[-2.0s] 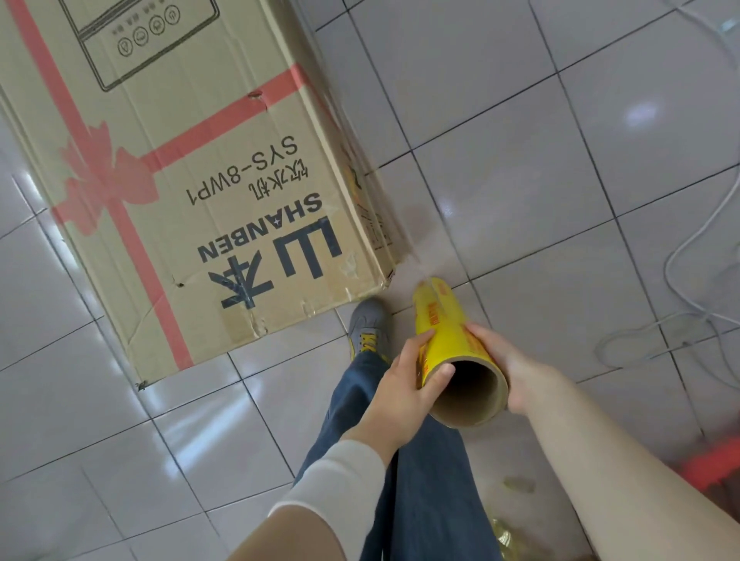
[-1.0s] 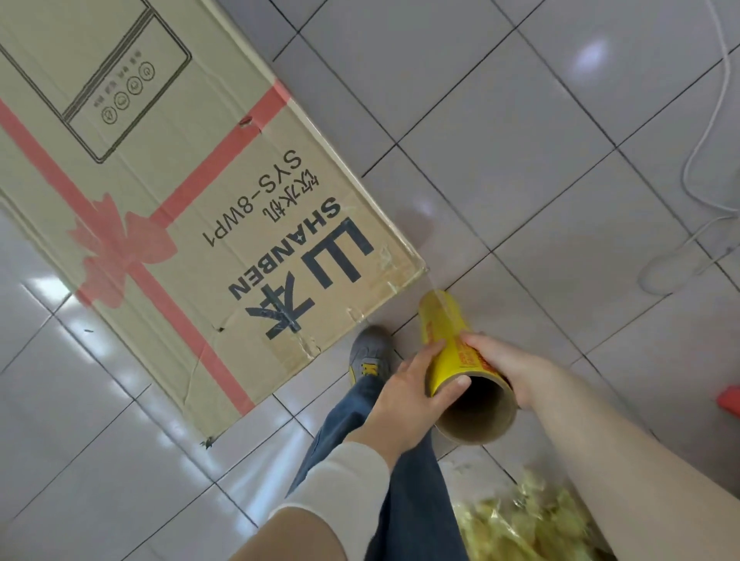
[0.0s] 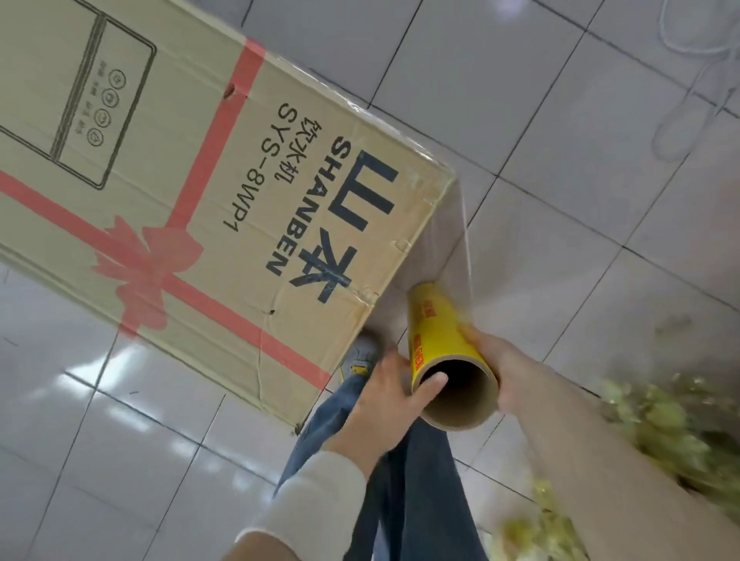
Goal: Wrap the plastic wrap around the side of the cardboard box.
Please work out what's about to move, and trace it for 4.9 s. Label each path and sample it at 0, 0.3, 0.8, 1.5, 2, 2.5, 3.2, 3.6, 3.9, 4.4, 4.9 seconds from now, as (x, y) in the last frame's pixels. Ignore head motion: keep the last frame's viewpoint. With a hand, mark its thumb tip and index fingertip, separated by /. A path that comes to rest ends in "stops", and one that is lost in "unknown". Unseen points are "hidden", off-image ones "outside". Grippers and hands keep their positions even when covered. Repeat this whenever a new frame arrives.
yellow plastic wrap roll: (445, 348) (437, 358) (439, 406) (399, 413) (369, 439) (351, 468) (304, 504) (291, 493) (290, 499) (265, 482) (248, 476)
left hand: (444, 371)/(407, 348) (445, 353)/(437, 319) (424, 432)/(411, 413) (379, 447)/(381, 419) (378, 474)/(369, 411) (345, 501)/(346, 448) (275, 547)/(289, 504) (292, 527)/(308, 468) (283, 538)/(295, 471) (240, 512)/(259, 460) (230, 506)/(255, 460)
right hand: (454, 320)/(440, 348) (445, 331)/(433, 355) (443, 365)/(431, 392) (415, 395)/(412, 398) (396, 417)/(381, 426) (366, 426)/(371, 432) (333, 472)/(320, 474) (321, 471)/(303, 476) (309, 488)/(292, 483) (284, 461)/(302, 455) (270, 452)/(274, 451)

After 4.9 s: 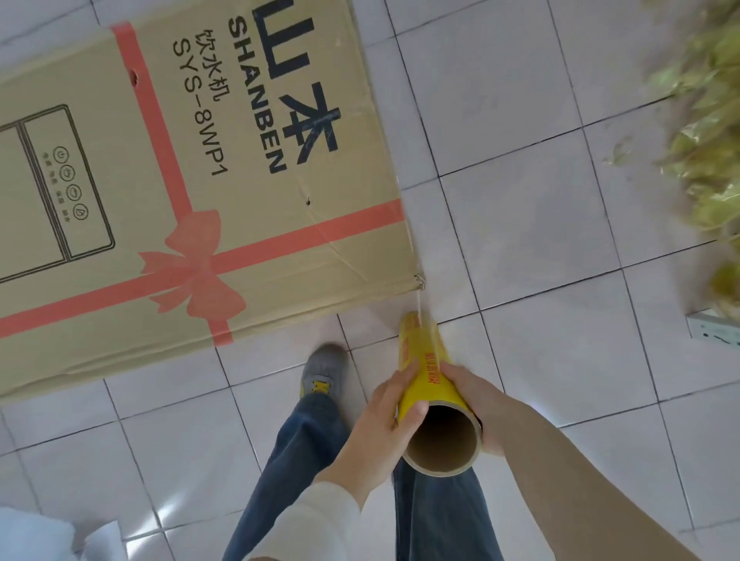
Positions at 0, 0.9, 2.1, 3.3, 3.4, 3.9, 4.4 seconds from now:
yellow plastic wrap roll: (431, 387) (370, 425) (275, 464) (179, 472) (171, 474) (171, 485) (137, 490)
left hand: (433, 395)/(420, 358) (378, 447)/(382, 395) (235, 493)/(248, 466) (142, 510)/(187, 451) (116, 505)/(165, 453) (115, 545)/(165, 453) (100, 529)/(145, 464)
right hand: (432, 362)/(438, 374) (392, 393)/(366, 418) (303, 436)/(289, 441) (224, 470)/(211, 468) (206, 467)/(204, 467) (207, 459)/(233, 457) (171, 475)/(161, 472)

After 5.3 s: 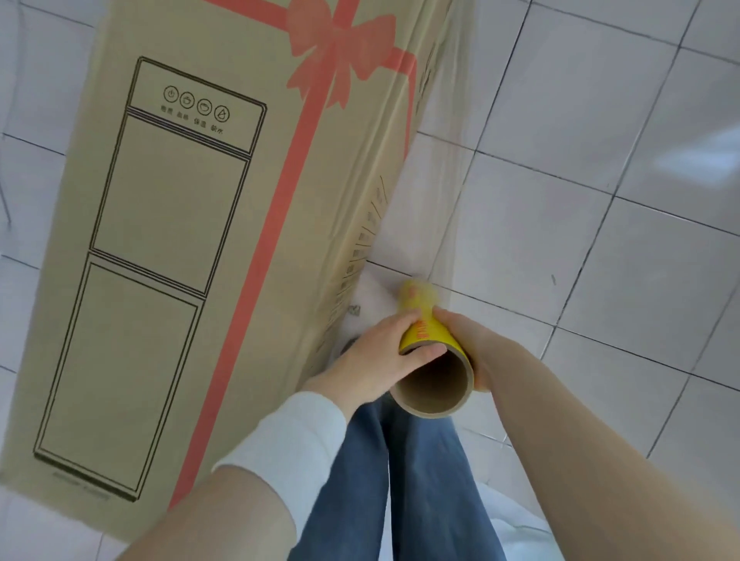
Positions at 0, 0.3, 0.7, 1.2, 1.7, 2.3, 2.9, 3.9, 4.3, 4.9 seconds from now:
yellow plastic wrap roll: (428, 341) (410, 356) (388, 390) (382, 419) (378, 463) (334, 500) (323, 523) outside outside outside
left hand: (445, 343)/(426, 300) (398, 372)/(383, 338) (372, 429)/(347, 367) (353, 448)/(356, 410) (384, 480)/(380, 428) (314, 520)/(310, 487) outside/(298, 527) outside/(285, 545) outside outside
right hand: (430, 311)/(420, 335) (428, 329)/(412, 349) (399, 354)/(409, 364) (400, 401)/(414, 403) (384, 425)/(383, 434) (350, 471)/(343, 492) (337, 506)/(331, 518) (308, 551)/(299, 558) outside outside

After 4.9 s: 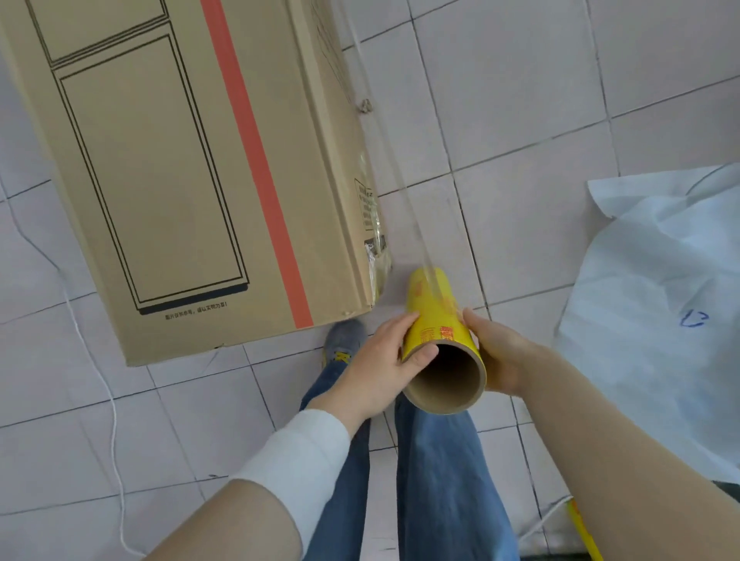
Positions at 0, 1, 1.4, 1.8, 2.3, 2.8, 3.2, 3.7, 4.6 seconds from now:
yellow plastic wrap roll: (439, 335) (409, 374) (389, 382) (393, 388) (356, 407) (340, 414) (304, 432) (257, 440) (206, 442)
left hand: (435, 340)/(419, 304) (408, 383)/(393, 344) (381, 401)/(371, 356) (389, 410)/(373, 366) (340, 429)/(336, 368) (310, 441)/(317, 417) (296, 451)/(307, 396) (225, 460)/(247, 394) (178, 478)/(218, 414)
right hand: (455, 309)/(443, 334) (402, 340)/(412, 346) (381, 343)/(404, 344) (403, 371)/(392, 390) (359, 372)/(382, 369) (350, 394)/(361, 387) (325, 410)/(306, 426) (277, 406)/(281, 413) (235, 418)/(236, 419)

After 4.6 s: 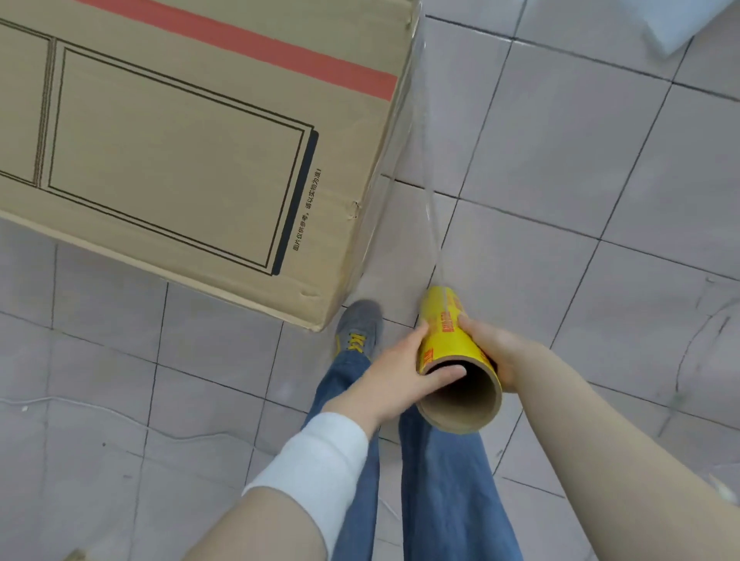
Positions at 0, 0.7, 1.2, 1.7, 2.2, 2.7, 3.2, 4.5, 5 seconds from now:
yellow plastic wrap roll: (452, 350) (406, 401) (364, 413) (309, 417) (282, 437) (234, 424) (183, 416) (72, 396) (44, 364)
left hand: (467, 367)/(430, 312) (420, 422)/(392, 357) (338, 451)/(346, 423) (301, 443)/(307, 393) (270, 475)/(283, 415) (202, 457)/(232, 406) (161, 445)/(200, 396) (29, 419)/(85, 366) outside/(41, 348)
right hand: (449, 317)/(451, 333) (397, 358)/(403, 364) (375, 390)/(365, 403) (329, 402)/(337, 406) (301, 407)/(306, 405) (254, 412)/(237, 410) (228, 405)/(206, 404) (116, 375)/(99, 375) (75, 360)/(56, 353)

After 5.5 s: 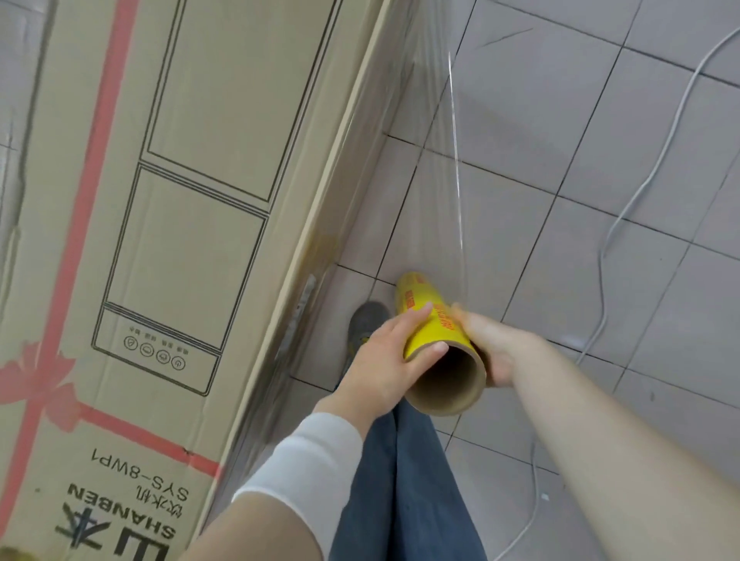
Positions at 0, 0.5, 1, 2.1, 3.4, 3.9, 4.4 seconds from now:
yellow plastic wrap roll: (434, 337) (408, 387) (358, 387) (331, 470) (294, 521) (289, 548) outside
left hand: (443, 340)/(429, 299) (404, 411)/(377, 358) (329, 411)/(332, 383) (316, 508)/(297, 440) outside/(265, 534) outside/(279, 528) outside
right hand: (445, 305)/(432, 346) (415, 344)/(406, 381) (379, 365)/(379, 383) (340, 431)/(342, 441) (310, 494)/(306, 495) (311, 522)/(315, 514) (280, 542)/(300, 526)

